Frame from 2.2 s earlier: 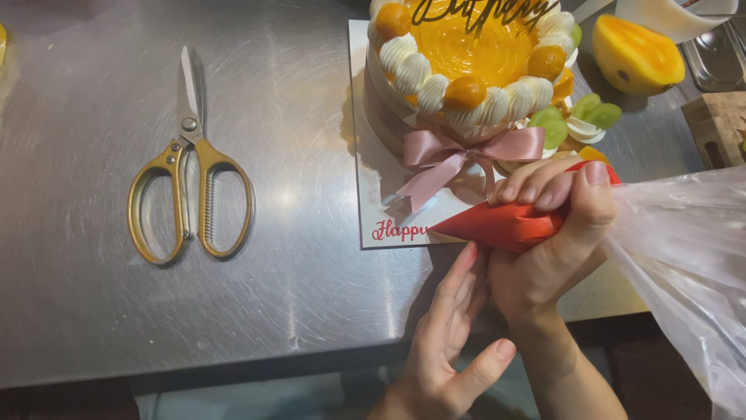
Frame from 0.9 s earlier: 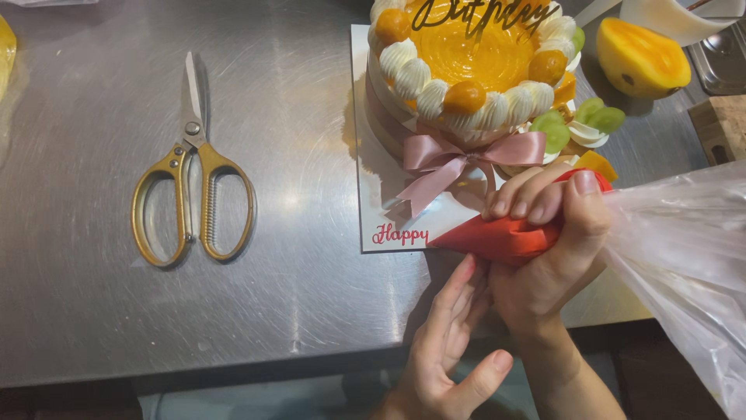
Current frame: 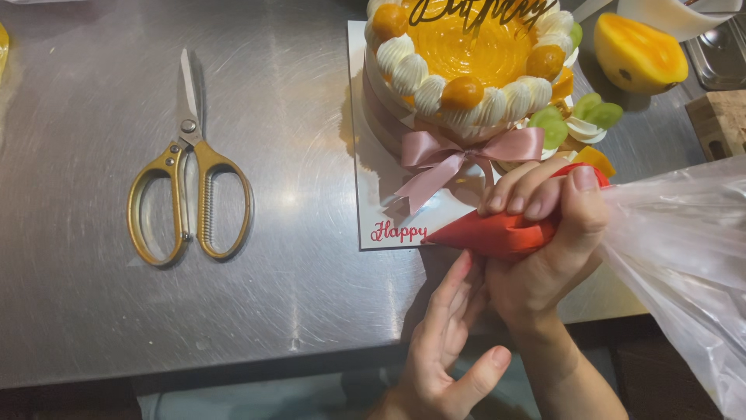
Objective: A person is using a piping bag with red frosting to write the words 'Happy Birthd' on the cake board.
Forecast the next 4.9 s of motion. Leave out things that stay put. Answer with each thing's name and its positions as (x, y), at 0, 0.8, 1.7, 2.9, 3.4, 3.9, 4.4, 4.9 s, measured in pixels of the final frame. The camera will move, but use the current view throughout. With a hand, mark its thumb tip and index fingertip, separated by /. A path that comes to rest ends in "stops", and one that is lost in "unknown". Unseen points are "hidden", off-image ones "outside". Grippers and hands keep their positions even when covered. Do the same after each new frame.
piping bag with red frosting: (525, 232) (529, 230) (537, 228) (636, 259) (547, 210) (526, 209) stops
left hand: (500, 353)/(466, 258) (501, 350)/(468, 258) (504, 352)/(474, 258) (485, 333)/(486, 338) (522, 355)/(481, 239) (510, 336)/(468, 234) stops
right hand: (577, 178)/(538, 219) (581, 177)/(543, 218) (590, 174)/(551, 213) (731, 182)/(697, 223) (610, 150)/(566, 189) (587, 154)/(542, 192) (583, 152)/(541, 192) (588, 154)/(546, 192)

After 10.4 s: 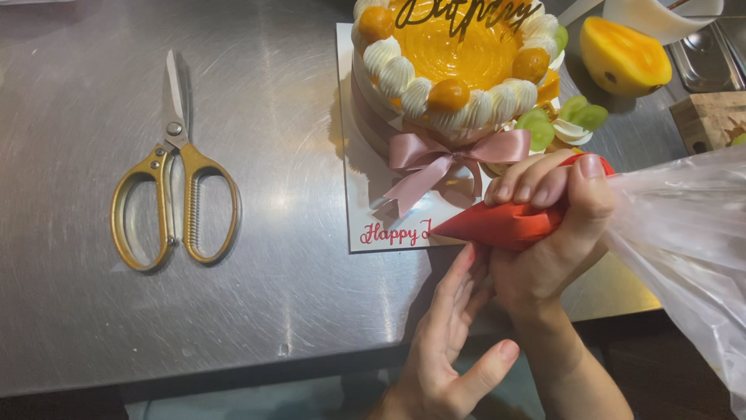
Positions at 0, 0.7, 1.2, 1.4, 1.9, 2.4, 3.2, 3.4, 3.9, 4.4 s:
piping bag with red frosting: (530, 223) (528, 225) (540, 225) (549, 222) (534, 217) (536, 216) (540, 220) (539, 221) (535, 222) (543, 221)
right hand: (583, 168)/(543, 206) (578, 169)/(542, 209) (591, 172)/(552, 209) (611, 174)/(562, 209) (594, 166)/(548, 203) (599, 165)/(550, 204) (600, 169)/(552, 207) (599, 169)/(550, 207) (592, 170)/(546, 209) (602, 168)/(552, 207)

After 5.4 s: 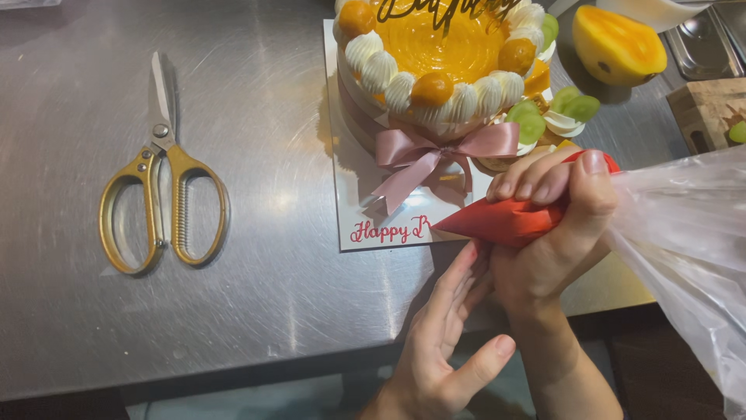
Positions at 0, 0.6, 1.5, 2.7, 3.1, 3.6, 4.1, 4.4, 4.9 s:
piping bag with red frosting: (533, 219) (530, 222) (525, 219) (533, 217) (536, 217) (538, 216) (595, 232) (618, 255) (615, 221)
left hand: (505, 342)/(473, 246) (503, 343)/(472, 250) (500, 342)/(468, 249) (506, 342)/(473, 245) (506, 343)/(475, 245) (509, 342)/(478, 245) (482, 335)/(476, 337) (501, 336)/(486, 324) (489, 324)/(487, 316)
right hand: (586, 162)/(546, 204) (583, 164)/(543, 205) (577, 162)/(538, 204) (590, 160)/(546, 201) (594, 160)/(548, 202) (598, 159)/(554, 199) (696, 176)/(648, 207) (687, 182)/(671, 217) (712, 147)/(666, 186)

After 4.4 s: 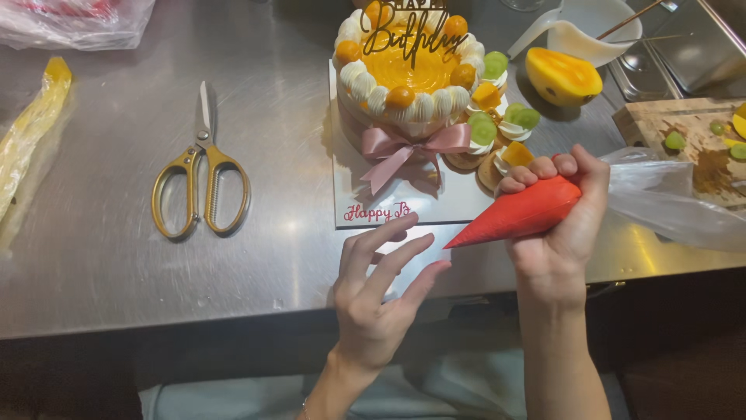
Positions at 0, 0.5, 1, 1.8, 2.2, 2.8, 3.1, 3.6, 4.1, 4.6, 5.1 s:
piping bag with red frosting: (536, 208) (528, 180) (478, 178) (473, 178) (473, 180) (473, 180) (474, 181) (476, 180) stops
left hand: (444, 258)/(427, 239) (437, 252)/(433, 242) (464, 270)/(438, 204) (463, 271)/(435, 203) (463, 273)/(434, 204) (463, 274)/(435, 206) stops
right hand: (573, 149)/(567, 175) (577, 121)/(557, 151) (513, 135)/(489, 168) (507, 135)/(485, 168) (506, 136)/(483, 169) (505, 135)/(482, 168) (505, 134)/(484, 170) (510, 134)/(487, 168) stops

